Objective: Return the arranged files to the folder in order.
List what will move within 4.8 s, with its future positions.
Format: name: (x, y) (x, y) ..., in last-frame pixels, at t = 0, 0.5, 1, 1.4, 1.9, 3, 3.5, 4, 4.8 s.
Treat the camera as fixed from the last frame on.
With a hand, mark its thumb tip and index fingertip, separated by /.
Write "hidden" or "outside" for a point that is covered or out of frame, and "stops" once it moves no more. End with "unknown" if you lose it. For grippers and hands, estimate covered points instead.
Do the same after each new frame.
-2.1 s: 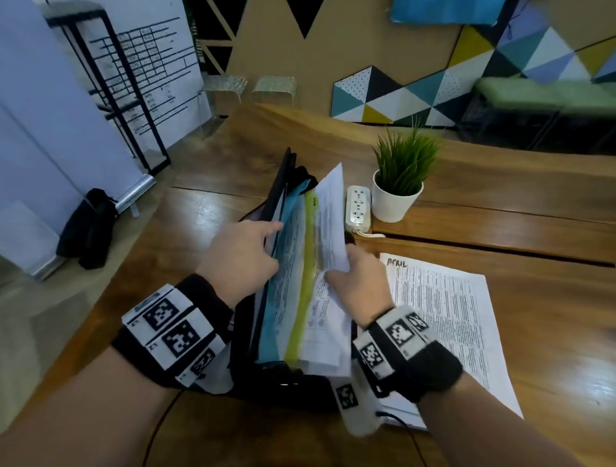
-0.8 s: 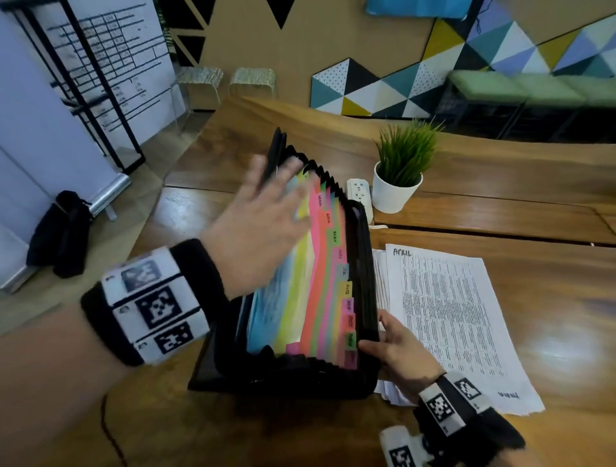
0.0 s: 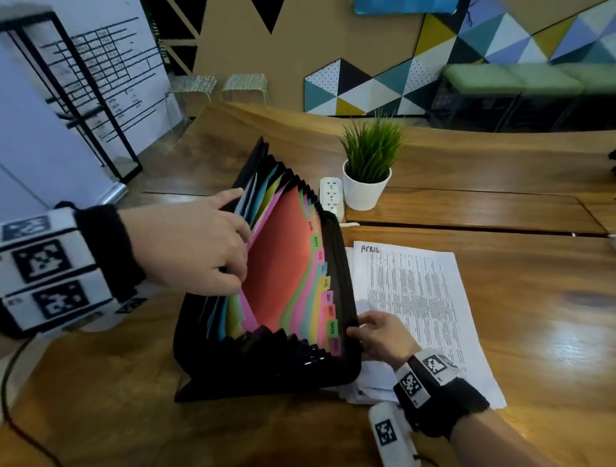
black accordion folder with colored dividers: (271, 284) (213, 290) (193, 270) (267, 285) (289, 289) (281, 298) (261, 286) (275, 291) (280, 291)
printed sheets marked April: (419, 316) (412, 317) (412, 314) (413, 316) (424, 319) (424, 319) (424, 319) (424, 319) (434, 313)
left hand: (246, 282)/(233, 292) (222, 308)/(205, 309) (211, 293)/(224, 250) (264, 264)/(288, 233) (271, 262)/(291, 221) (279, 293)/(276, 290) unknown
right hand: (348, 331)/(350, 329) (420, 330)/(474, 311) (419, 331)/(475, 310) (417, 332)/(472, 307) (327, 332)/(341, 304) (318, 333)/(323, 303) (320, 333)/(329, 297) (331, 327)/(330, 309) (481, 315)/(483, 312)

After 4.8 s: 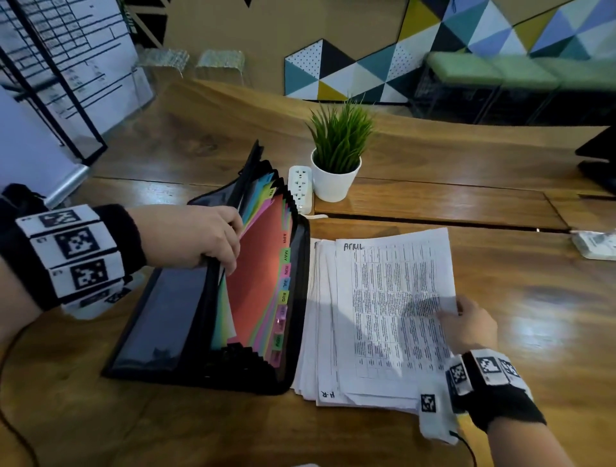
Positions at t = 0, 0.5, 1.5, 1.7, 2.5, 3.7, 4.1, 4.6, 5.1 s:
black accordion folder with colored dividers: (229, 291) (230, 292) (232, 293) (231, 293) (214, 301) (226, 293) (229, 298) (226, 308) (230, 307)
printed sheets marked April: (397, 310) (399, 333) (400, 337) (421, 318) (322, 285) (263, 275) (258, 273) (256, 296) (264, 310)
left hand: (217, 266)/(228, 280) (219, 269)/(233, 282) (218, 274)/(233, 287) (217, 269)/(233, 286) (230, 262)/(243, 281) (215, 271)/(227, 286) (223, 270)/(223, 284) (238, 282)/(233, 292) (257, 278)/(300, 292)
right hand: (442, 312)/(445, 308) (447, 334)/(454, 329) (441, 343)/(449, 350) (447, 329)/(457, 326) (352, 301)/(352, 281) (278, 321)/(281, 299) (260, 323)/(256, 296) (287, 345)/(296, 314) (298, 343)/(291, 329)

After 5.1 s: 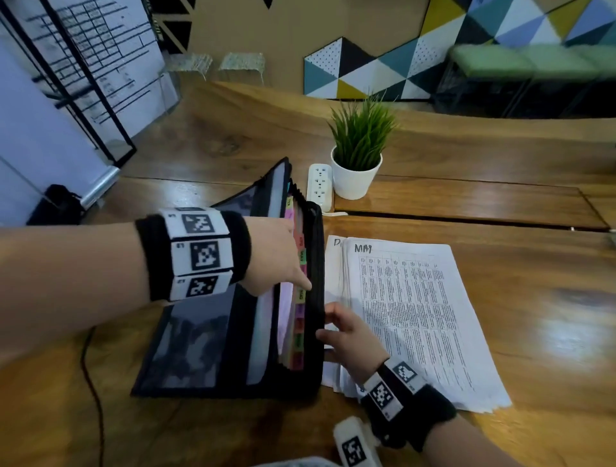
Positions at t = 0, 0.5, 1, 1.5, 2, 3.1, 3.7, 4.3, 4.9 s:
black accordion folder with colored dividers: (252, 300) (253, 299) (247, 306) (245, 312) (246, 316) (268, 307) (273, 304) (282, 294) (275, 247)
left hand: (279, 272)/(320, 287) (263, 280)/(273, 293) (251, 295)/(278, 304) (260, 327)/(303, 304) (241, 319)/(250, 326) (268, 235)/(291, 230) (265, 207)/(282, 215) (215, 353)/(248, 327) (221, 236)/(214, 226)
right hand: (317, 338)/(311, 324) (312, 331)/(304, 320) (315, 334)/(307, 322) (317, 340)/(310, 329) (318, 342)/(312, 333) (340, 309)/(334, 305) (344, 300)/(337, 298) (372, 298)/(362, 291) (389, 271)/(380, 263)

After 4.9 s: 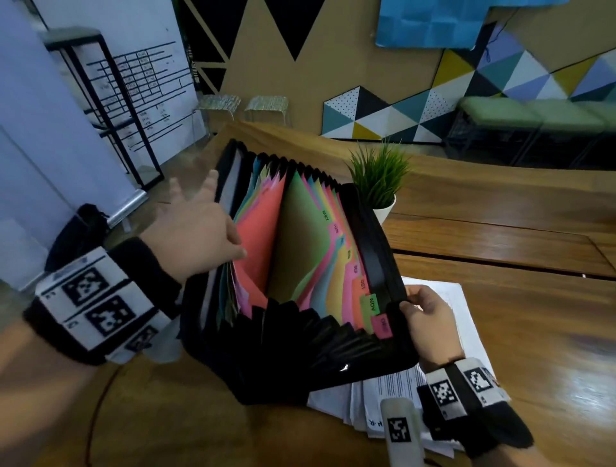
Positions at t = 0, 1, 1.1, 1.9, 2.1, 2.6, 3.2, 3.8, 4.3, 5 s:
black accordion folder with colored dividers: (296, 274) (276, 255) (279, 256) (289, 258) (299, 263) (301, 278) (290, 280) (276, 271) (273, 268) (278, 260)
printed sheets marked May: (448, 323) (441, 358) (445, 358) (554, 262) (530, 173) (351, 179) (317, 199) (258, 234) (258, 239) (249, 240)
left hand: (252, 261)/(246, 252) (233, 244)/(242, 219) (235, 244)/(244, 218) (245, 243)/(254, 218) (257, 243)/(264, 218) (257, 236)/(265, 220) (251, 240)/(253, 225) (241, 248)/(250, 220) (242, 253)/(248, 221) (223, 232)/(279, 195)
right hand: (402, 305)/(393, 296) (498, 362)/(499, 371) (509, 362)/(502, 368) (611, 302)/(598, 307) (591, 186)/(603, 198) (408, 151)/(412, 145) (374, 164)/(383, 159) (293, 254)/(304, 251) (272, 268)/(302, 282) (350, 292)/(336, 275)

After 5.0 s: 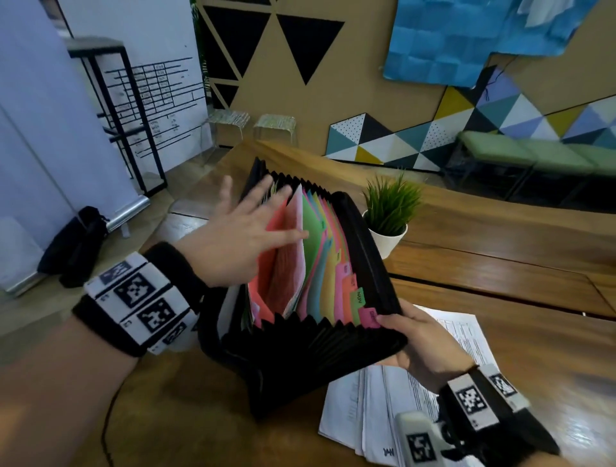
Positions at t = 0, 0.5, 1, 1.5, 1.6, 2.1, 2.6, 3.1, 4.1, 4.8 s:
printed sheets marked May: (287, 265) (294, 251) hidden hidden hidden hidden hidden hidden hidden hidden
printed sheets marked June: (448, 361) (448, 361) (448, 361) (448, 361) (448, 361) (443, 389) (462, 388) (453, 391) (431, 403) (467, 392)
left hand: (256, 253)/(313, 222) (277, 259)/(320, 267) (303, 264)/(296, 291) (265, 287)/(252, 266) (264, 286)/(255, 240) (272, 276)/(269, 232) (268, 274)/(268, 233) (271, 271)/(271, 232) (267, 269)/(267, 230) (273, 269)/(272, 230)
right hand: (374, 321)/(360, 302) (382, 321)/(366, 298) (389, 326)/(371, 302) (384, 325)/(369, 301) (387, 326)/(373, 304) (465, 397)/(507, 388) (521, 391)/(517, 390) (513, 403)/(514, 386) (487, 416)/(469, 345) (519, 405)/(521, 388)

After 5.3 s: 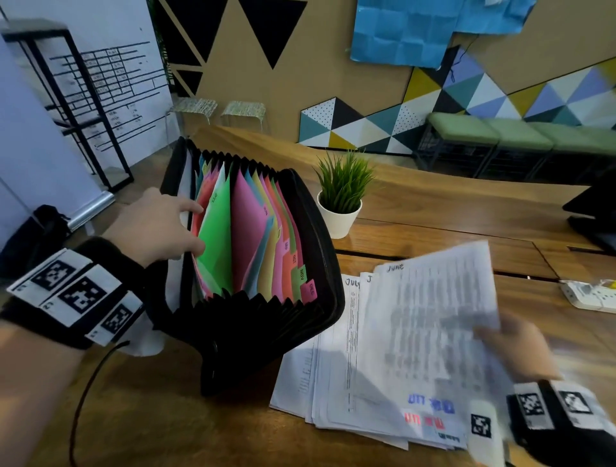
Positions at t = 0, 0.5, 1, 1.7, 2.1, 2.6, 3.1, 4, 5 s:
black accordion folder with colored dividers: (246, 262) (254, 264) (250, 279) (250, 281) (252, 279) (240, 265) (227, 259) (233, 260) (233, 260)
printed sheets marked June: (433, 337) (421, 121) (281, 172) (239, 175) (233, 182) (215, 214) (200, 235) (203, 243) hidden
left hand: (202, 247)/(203, 207) (210, 248)/(213, 208) (202, 244)/(204, 205) (194, 239)/(196, 217) (200, 238)/(201, 215) (192, 244)/(191, 200) (184, 245)/(186, 200) (192, 244)/(257, 244) (204, 245)/(202, 251)
right hand: (474, 328)/(472, 322) (452, 125)/(468, 116) (323, 153)/(320, 145) (274, 124)/(283, 128) (270, 136)/(269, 131) (248, 207)/(257, 208) (227, 249)/(235, 253) (313, 288)/(297, 263) (341, 282)/(334, 288)

